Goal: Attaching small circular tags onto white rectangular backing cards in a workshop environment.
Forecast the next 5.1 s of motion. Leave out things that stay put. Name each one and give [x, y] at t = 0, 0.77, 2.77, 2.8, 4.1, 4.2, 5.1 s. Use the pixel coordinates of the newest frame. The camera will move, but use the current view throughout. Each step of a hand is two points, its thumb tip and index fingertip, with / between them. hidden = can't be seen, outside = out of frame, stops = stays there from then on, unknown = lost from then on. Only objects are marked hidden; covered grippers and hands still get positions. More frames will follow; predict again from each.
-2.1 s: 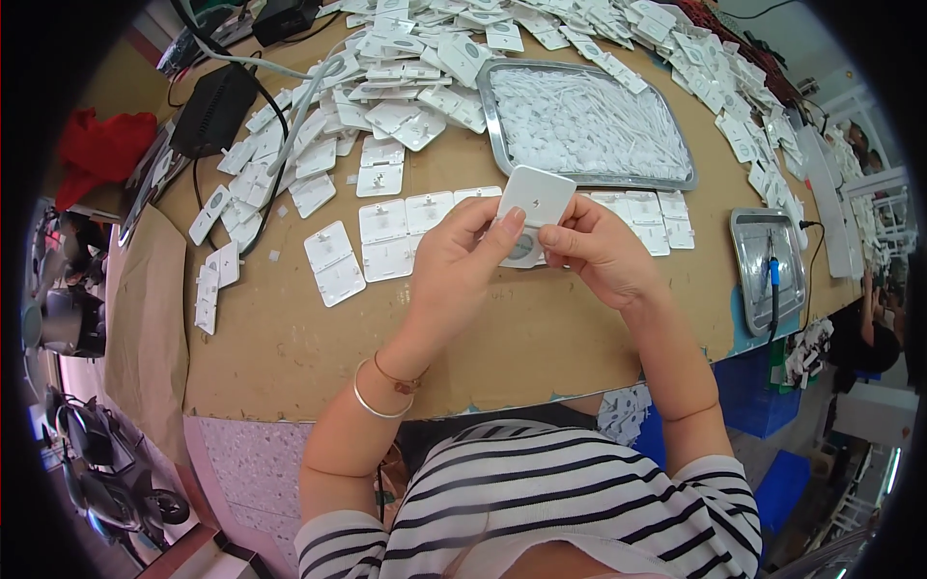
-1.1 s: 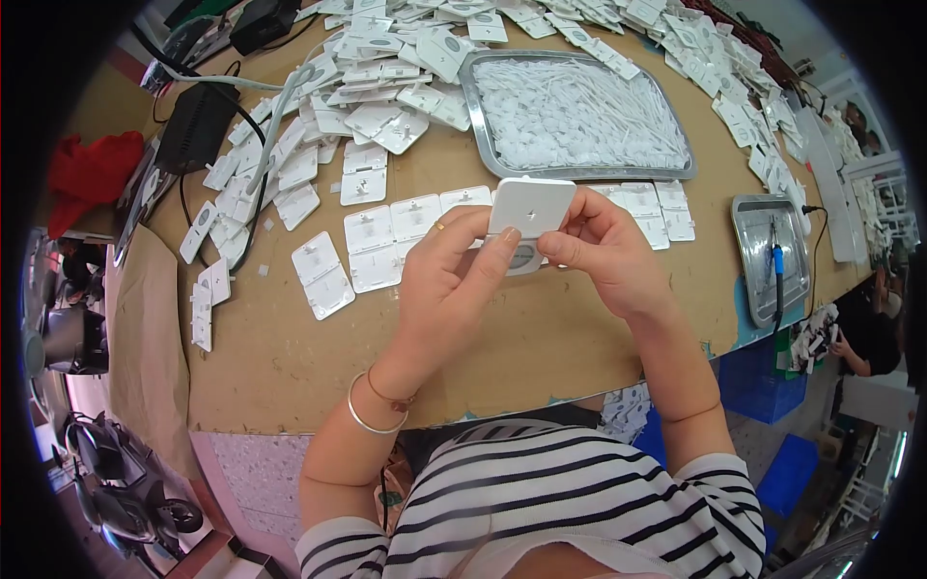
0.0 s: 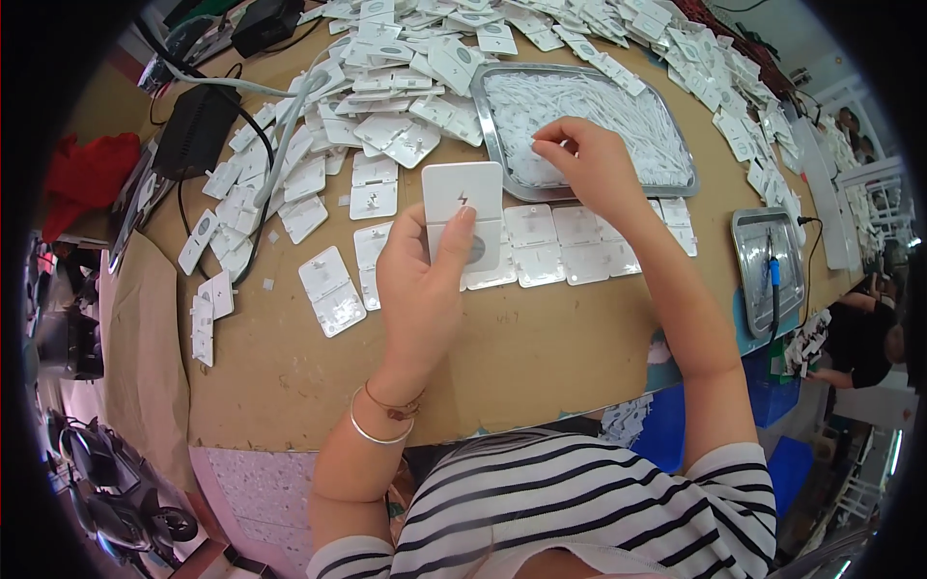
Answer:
white hinged rectangular card: [463, 217] [469, 212] [542, 259] [541, 260] [692, 292] stops
white hinged rectangular card: hidden hidden hidden hidden [476, 159] [520, 182] [571, 233]
small white circular tag: hidden [582, 142] [567, 249] [566, 249] hidden hidden hidden
left hand: [471, 216]/[466, 216] [469, 207]/[473, 210] [540, 284]/[557, 287] [540, 283]/[561, 288] [458, 156]/[447, 143] [500, 173]/[490, 159] [571, 238]/[566, 222]
right hand: [540, 153]/[542, 151] [595, 141]/[585, 124] [561, 257]/[586, 217] [561, 258]/[582, 221] [673, 174]/[670, 167] [644, 153]/[640, 145] [598, 251]/[603, 239]

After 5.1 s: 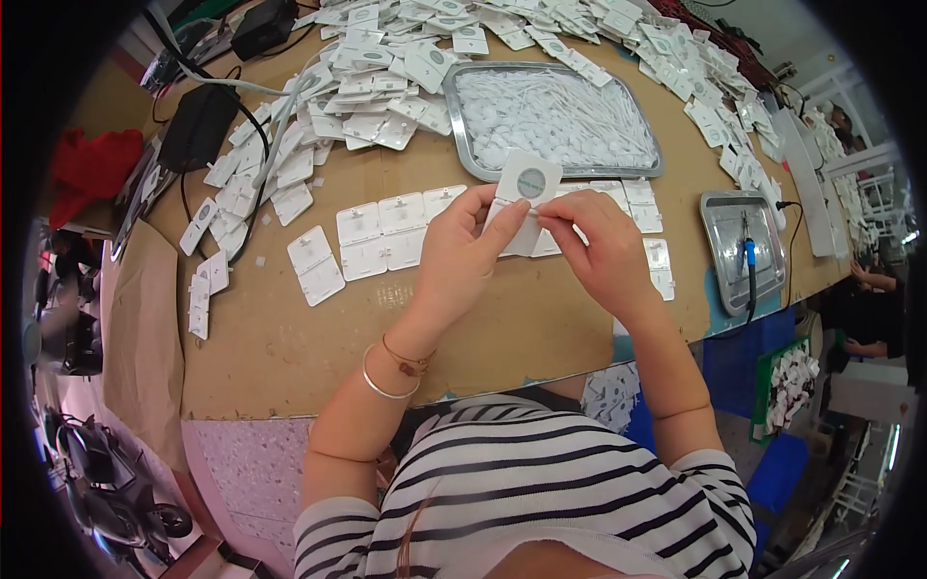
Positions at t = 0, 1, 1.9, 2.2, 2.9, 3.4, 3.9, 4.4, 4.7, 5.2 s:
white hinged rectangular card: [523, 203] [479, 199] [491, 198] [500, 204] [505, 207] [580, 271] [626, 280] stops
white hinged rectangular card: hidden hidden hidden hidden hidden hidden hidden [400, 86] [450, 152] [536, 193]
small white circular tag: hidden hidden [531, 178] [517, 180] [524, 191] [584, 247] hidden hidden hidden hidden
left hand: [521, 205]/[521, 196] [469, 187]/[485, 176] [488, 195]/[484, 178] [500, 204]/[499, 183] [506, 221]/[506, 188] [568, 275]/[554, 274] [581, 210]/[555, 210] [397, 96]/[393, 82] [420, 134]/[404, 115] [525, 204]/[523, 182]
right hand: [551, 220]/[554, 208] [549, 186]/[529, 170] [556, 178]/[538, 165] [527, 201]/[521, 177] [523, 200]/[551, 164] [593, 248]/[604, 221] [674, 240]/[685, 222] [623, 128]/[626, 118] [610, 115]/[611, 111] [561, 210]/[559, 197]

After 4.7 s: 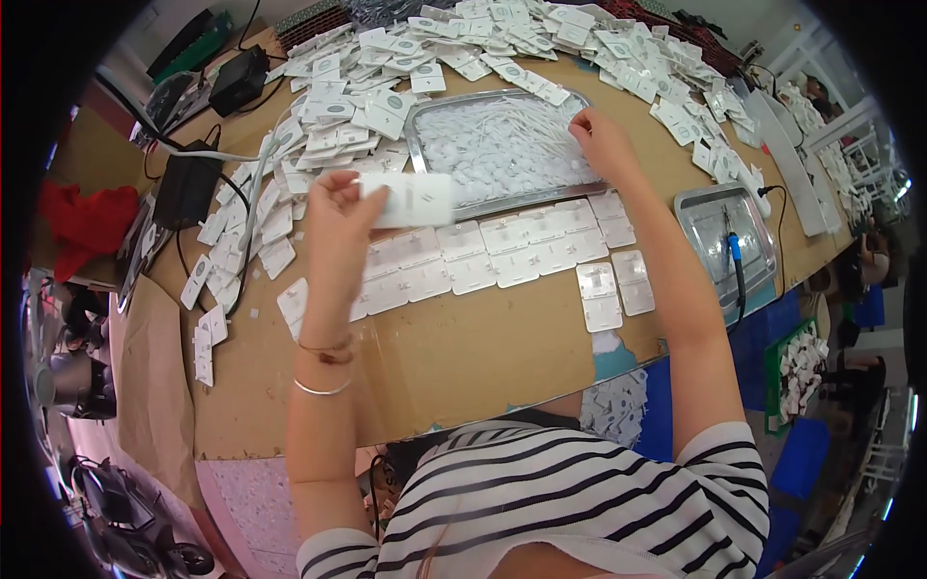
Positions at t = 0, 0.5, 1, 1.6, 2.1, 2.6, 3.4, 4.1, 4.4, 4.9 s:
white hinged rectangular card: [407, 200] [482, 231] [473, 242] [432, 234] [408, 228] [441, 238] [476, 260] [559, 303] [562, 311] [562, 311]
left hand: [378, 186]/[363, 168] [481, 241]/[481, 218] [468, 238]/[477, 232] [441, 231]/[446, 232] [409, 217]/[427, 224] [426, 221]/[483, 230] [461, 242]/[510, 286] [567, 308]/[529, 323] [425, 188]/[411, 185] [360, 165]/[348, 166]
right hand: [570, 132]/[571, 127] [516, 241]/[511, 229] [508, 237]/[515, 231] [508, 182]/[508, 179] [510, 167]/[511, 158] [527, 236]/[530, 225] [498, 239]/[511, 223] [607, 242]/[603, 237] [609, 234]/[606, 229] [555, 143]/[557, 137]

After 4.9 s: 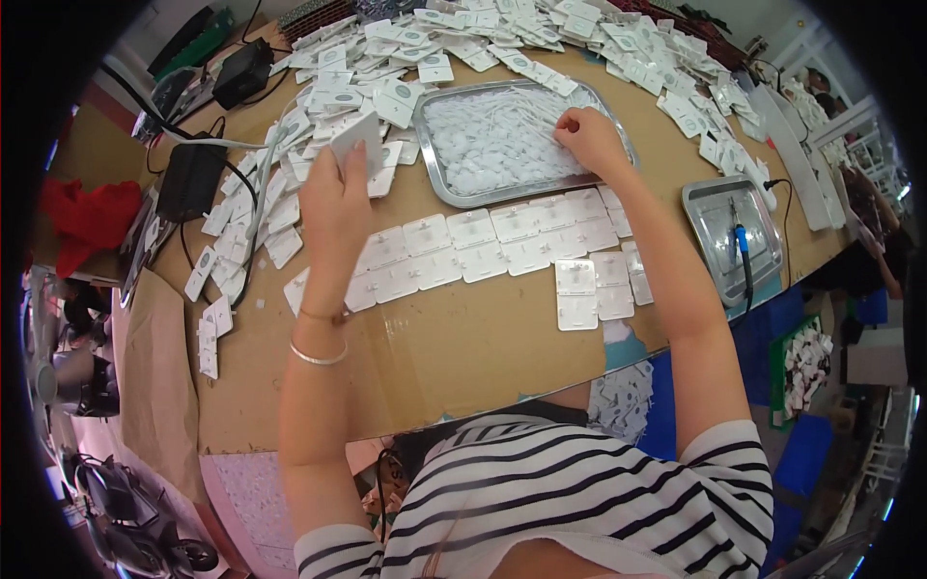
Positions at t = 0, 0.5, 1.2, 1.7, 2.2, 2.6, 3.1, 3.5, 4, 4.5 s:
white hinged rectangular card: [358, 148] [480, 228] [489, 241] [452, 226] [429, 220] [436, 248] [479, 252] [482, 249] [496, 251] [515, 301]
small white circular tag: hidden hidden hidden hidden hidden hidden [503, 225] [506, 227] [512, 252] [517, 277]
left hand: [367, 152]/[355, 154] [483, 240]/[480, 222] [478, 250]/[482, 237] [438, 227]/[446, 225] [451, 232]/[448, 219] [426, 236]/[455, 233] [494, 258]/[501, 261] [496, 264]/[498, 264] [495, 258]/[499, 268] [510, 304]/[505, 304]
right hand: [563, 133]/[564, 127] [527, 233]/[523, 220] [507, 245]/[503, 241] [523, 152]/[522, 140] [536, 142]/[535, 136] [519, 152]/[512, 144] [509, 244]/[515, 238] [500, 242]/[512, 232] [526, 269]/[528, 244] [535, 314]/[531, 303]

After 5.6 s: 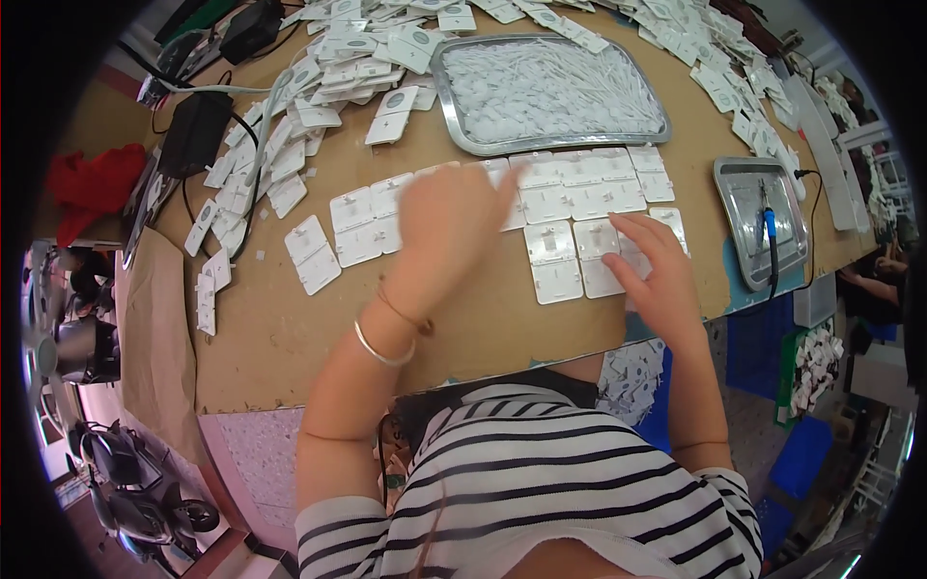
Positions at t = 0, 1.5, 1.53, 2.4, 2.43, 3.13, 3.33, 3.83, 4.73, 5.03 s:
white hinged rectangular card: [391, 116] [469, 184] [468, 184] [501, 177] [495, 182] [427, 191] [427, 191] [469, 202] [488, 205] [502, 223]
small white circular tag: hidden hidden hidden hidden hidden hidden hidden [528, 179] [494, 172] [503, 198]
left hand: [507, 176]/[465, 203] [484, 201]/[477, 176] [485, 201]/[479, 175] [449, 193]/[464, 170] [442, 191]/[456, 162] [421, 178]/[418, 151] [424, 178]/[426, 150] [459, 189]/[473, 161] [500, 225]/[492, 191] [481, 227]/[472, 225]
right hand: [611, 260]/[614, 219] [521, 193]/[525, 190] [521, 196]/[525, 194] [517, 203]/[520, 187] [520, 200]/[524, 180] [540, 99]/[545, 92] [542, 98]/[545, 92] [505, 172]/[491, 154] [487, 194]/[504, 176] [505, 197]/[533, 167]

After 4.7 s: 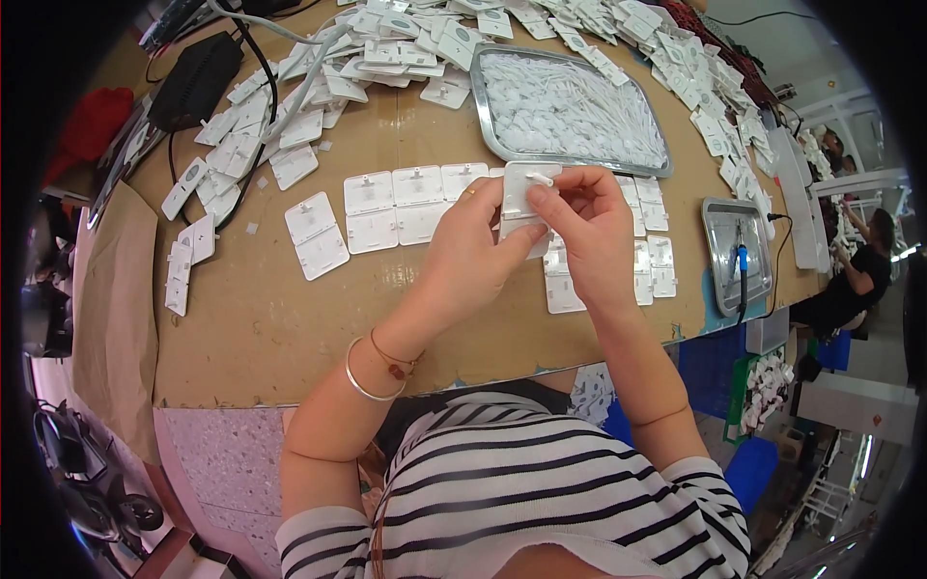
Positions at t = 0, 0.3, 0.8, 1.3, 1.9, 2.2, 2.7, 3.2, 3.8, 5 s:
white hinged rectangular card: [529, 210] [541, 229] [520, 287] stops
white hinged rectangular card: [446, 88] [446, 88] [446, 88] [432, 94] [475, 136] [482, 148] [509, 162] [523, 179] [533, 191] [479, 177]
small white circular tag: [540, 179] [546, 206] hidden hidden hidden hidden hidden hidden hidden hidden
left hand: [541, 230]/[533, 197] [524, 230]/[509, 227] [503, 234]/[465, 251] [417, 120]/[417, 89] [483, 140]/[476, 131] [490, 163]/[479, 145] [512, 174]/[495, 154] [513, 171]/[510, 163] [516, 199]/[510, 185] [459, 151]/[508, 165]
right hand: [531, 199]/[546, 185] [551, 205]/[576, 182] [604, 221]/[602, 215] [593, 127]/[594, 125] [587, 105]/[583, 99] [572, 154]/[566, 136] [548, 190]/[543, 172] [546, 195]/[555, 183] [544, 214]/[546, 214] [601, 199]/[612, 197]

